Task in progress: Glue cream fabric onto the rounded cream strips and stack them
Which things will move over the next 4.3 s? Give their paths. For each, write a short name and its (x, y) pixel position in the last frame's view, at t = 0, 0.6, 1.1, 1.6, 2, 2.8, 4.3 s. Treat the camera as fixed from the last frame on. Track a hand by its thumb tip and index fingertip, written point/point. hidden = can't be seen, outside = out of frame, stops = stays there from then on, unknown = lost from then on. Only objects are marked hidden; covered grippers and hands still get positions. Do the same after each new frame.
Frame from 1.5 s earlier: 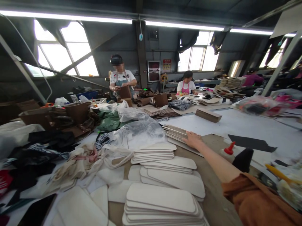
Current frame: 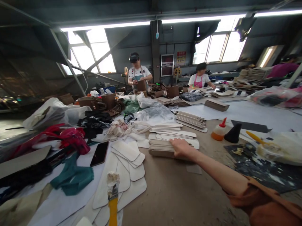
yellow-handled glue brush: hidden hidden (155, 155) (159, 157) (158, 157) (152, 150) (169, 199)
bunch of cream fabric pieces: hidden hidden (143, 169) (146, 171) (147, 170) (140, 163) (149, 222)
stack of rounded cream strips: (170, 147) (179, 161) (184, 171) (183, 176) (183, 175) (178, 166) (184, 172)
stack of rounded cream strips: (170, 153) (179, 170) (185, 180) (186, 180) (186, 180) (195, 204) (195, 204)
right hand: (175, 156)/(170, 142) (187, 161)/(178, 155) (207, 154)/(204, 151) (209, 152)/(203, 156) (208, 155)/(204, 156) (207, 151)/(203, 149) (180, 212)/(171, 198)

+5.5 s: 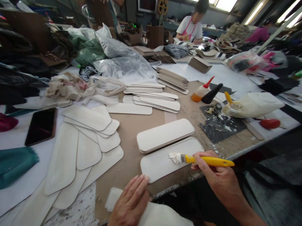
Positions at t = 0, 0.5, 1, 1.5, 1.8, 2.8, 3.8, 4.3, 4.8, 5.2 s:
yellow-handled glue brush: (201, 161) (223, 161) (207, 172) (187, 178) (195, 174) (178, 190) (217, 160) (198, 186) (168, 183) (171, 177)
right hand: (196, 157)/(194, 158) (219, 161)/(212, 156) (205, 172)/(195, 166) (179, 178)/(173, 176) (187, 174)/(183, 173) (176, 193)/(168, 191) (213, 157)/(209, 154) (195, 185)/(186, 181) (170, 183)/(163, 184) (173, 174)/(169, 178)

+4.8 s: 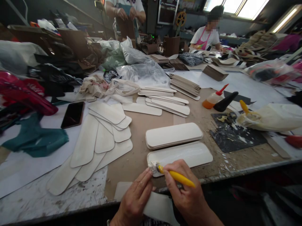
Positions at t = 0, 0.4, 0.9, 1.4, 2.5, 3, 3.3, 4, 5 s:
yellow-handled glue brush: (171, 174) (175, 169) (223, 167) (198, 177) (242, 174) (178, 193) (173, 187) (208, 177) (166, 155)
bunch of cream fabric pieces: (150, 202) (151, 202) (154, 198) (156, 204) (118, 180) (144, 180) (141, 193) (134, 198) (164, 207)
thin cream fabric piece: hidden hidden hidden hidden hidden hidden (149, 173) (189, 182) (178, 161)
left hand: (149, 191)/(155, 183) (148, 190)/(155, 182) (148, 193)/(158, 182) (149, 195)/(157, 185) (130, 176)/(141, 176) (162, 196)/(169, 225) (164, 200)/(170, 222) (154, 206)/(153, 193) (148, 193)/(153, 185)
right hand: (173, 174)/(166, 174) (177, 167)/(172, 170) (217, 166)/(212, 163) (193, 178)/(186, 173) (256, 155)/(250, 167) (154, 192)/(160, 186) (153, 189)/(160, 192) (187, 172)/(185, 173) (166, 158)/(169, 162)

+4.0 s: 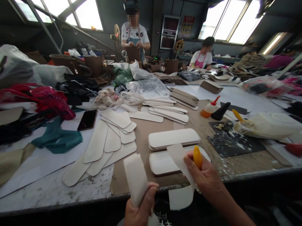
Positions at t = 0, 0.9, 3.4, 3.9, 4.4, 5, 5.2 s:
yellow-handled glue brush: (198, 164) (166, 154) (202, 150) (205, 149) (216, 161) (212, 164) (211, 163)
bunch of cream fabric pieces: (138, 183) (163, 197) hidden hidden (137, 171) (135, 168) (135, 165)
thin cream fabric piece: (184, 173) (177, 161) (172, 162) (171, 162) (177, 162) (176, 163) (175, 164)
right hand: (181, 160)/(180, 164) (166, 157)/(168, 161) (202, 153)/(203, 155) (204, 153)/(207, 153) (212, 159)/(206, 158) (208, 162)/(202, 159) (207, 160)/(200, 160)

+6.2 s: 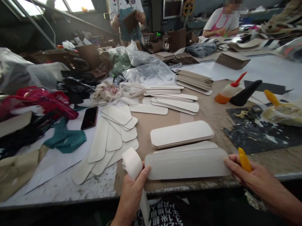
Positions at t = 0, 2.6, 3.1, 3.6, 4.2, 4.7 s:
yellow-handled glue brush: (247, 171) (300, 103) outside (262, 135) (193, 170) (233, 163)
bunch of cream fabric pieces: (135, 173) hidden (161, 188) (154, 193) (149, 192) (152, 192)
rounded cream strip: (187, 164) (161, 119) stops
thin cream fabric piece: (187, 164) (161, 119) stops
right hand: (224, 160)/(225, 165) (292, 106)/(296, 107) (290, 109)/(287, 114) unknown

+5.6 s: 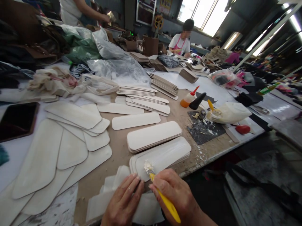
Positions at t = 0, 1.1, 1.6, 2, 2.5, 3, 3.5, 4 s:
yellow-handled glue brush: (161, 193) (199, 148) (192, 156) (180, 169) (167, 170) (180, 167) (164, 180) (178, 171)
bunch of cream fabric pieces: (124, 201) (127, 200) (131, 197) (124, 206) (124, 211) (100, 187) (131, 187) (126, 199)
thin cream fabric piece: hidden hidden hidden hidden hidden hidden (144, 179) (157, 178)
left hand: (133, 200)/(144, 184) (131, 199)/(144, 185) (136, 201)/(146, 184) (130, 205)/(141, 188) (131, 202)/(140, 187) (114, 189)/(123, 182) (151, 199)/(155, 210) (145, 201)/(144, 200)
right hand: (157, 189)/(150, 189) (194, 146)/(195, 148) (186, 156)/(184, 158) (171, 169)/(170, 170) (159, 172)/(157, 174) (178, 161)/(169, 166) (146, 192)/(150, 194) (167, 164)/(162, 168)

